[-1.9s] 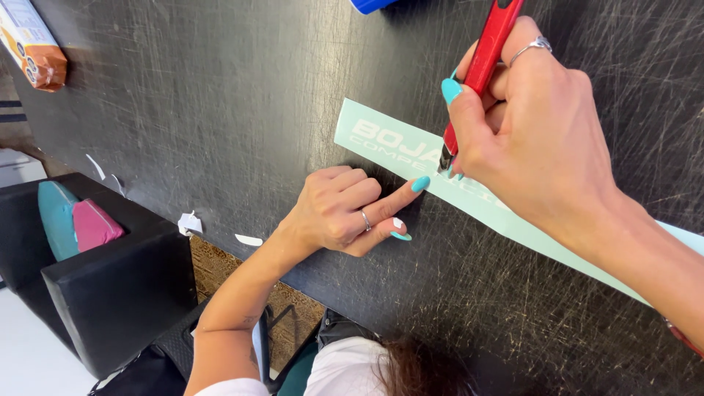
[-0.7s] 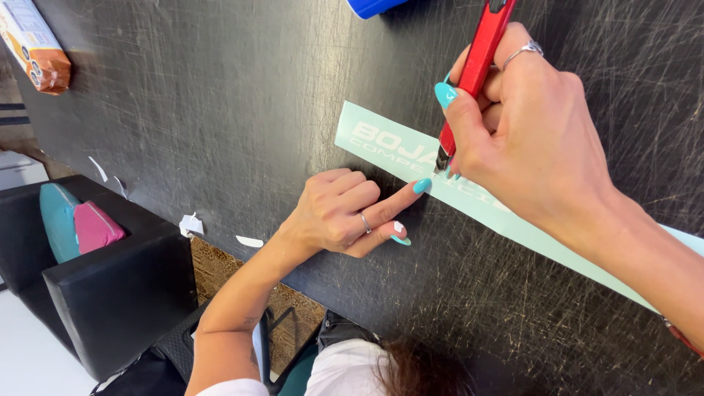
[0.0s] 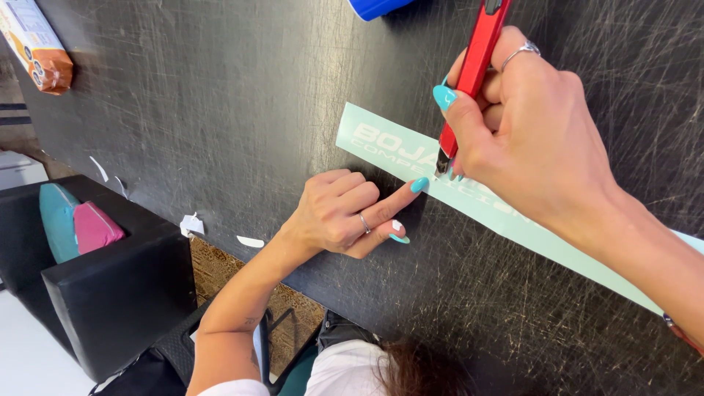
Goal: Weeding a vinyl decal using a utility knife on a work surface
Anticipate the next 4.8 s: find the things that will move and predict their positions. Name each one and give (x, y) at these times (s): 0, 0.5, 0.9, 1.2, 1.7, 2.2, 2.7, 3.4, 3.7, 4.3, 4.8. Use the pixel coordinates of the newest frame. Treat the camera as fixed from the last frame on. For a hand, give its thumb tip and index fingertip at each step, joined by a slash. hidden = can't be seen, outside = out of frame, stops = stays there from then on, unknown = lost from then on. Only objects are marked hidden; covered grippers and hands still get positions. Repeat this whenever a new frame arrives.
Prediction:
red utility knife: (474, 68) (470, 67) (472, 66) (472, 65) (475, 66) (477, 65) (527, 36) (670, 232) (660, 215) (660, 209) (655, 207)
left hand: (398, 228)/(415, 188) (399, 225)/(416, 187) (403, 224)/(421, 186) (402, 223)/(422, 186) (401, 223)/(422, 188) (400, 224)/(421, 188) (399, 223)/(422, 188) (432, 265)/(455, 224) (433, 254)/(450, 213) (440, 252)/(457, 209) (439, 250)/(458, 207)
right hand: (460, 104)/(461, 92) (458, 105)/(459, 89) (459, 105)/(460, 89) (461, 105)/(460, 90) (464, 102)/(462, 87) (464, 100)/(462, 85) (512, 19)/(523, 46) (558, 212)/(603, 211) (541, 201)/(573, 205) (547, 198)/(576, 198) (544, 195)/(569, 199)

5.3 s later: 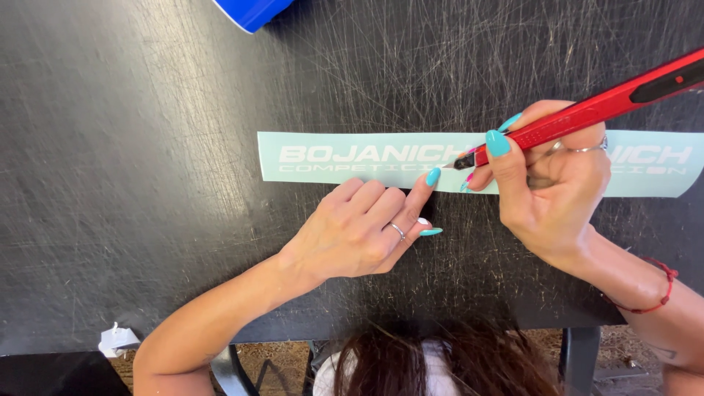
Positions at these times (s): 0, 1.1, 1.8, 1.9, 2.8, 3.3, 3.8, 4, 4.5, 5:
red utility knife: (588, 111) (610, 114) (619, 113) (614, 110) (594, 176) outside outside (651, 119) (646, 101) (631, 109)
light-blue vinyl decal strip with white lettering: (477, 163) (477, 163) (477, 163) (477, 163) (478, 171) (478, 173) (458, 169) (454, 164) stops
left hand: (427, 221)/(430, 175) (425, 226)/(439, 180) (425, 234)/(434, 178) (431, 235)/(440, 172) (423, 216)/(421, 210) (440, 242)/(430, 238) (454, 278)/(459, 213) (470, 260)/(470, 197) (465, 241)/(466, 177) (460, 238)/(463, 177)
right hand: (498, 136)/(496, 159) (510, 137)/(539, 132) (513, 139)/(537, 136) (511, 138)/(532, 139) (491, 209)/(488, 195) outside (603, 170)/(632, 154) (553, 145)/(564, 139) (547, 134)/(562, 127) (545, 135)/(523, 181)

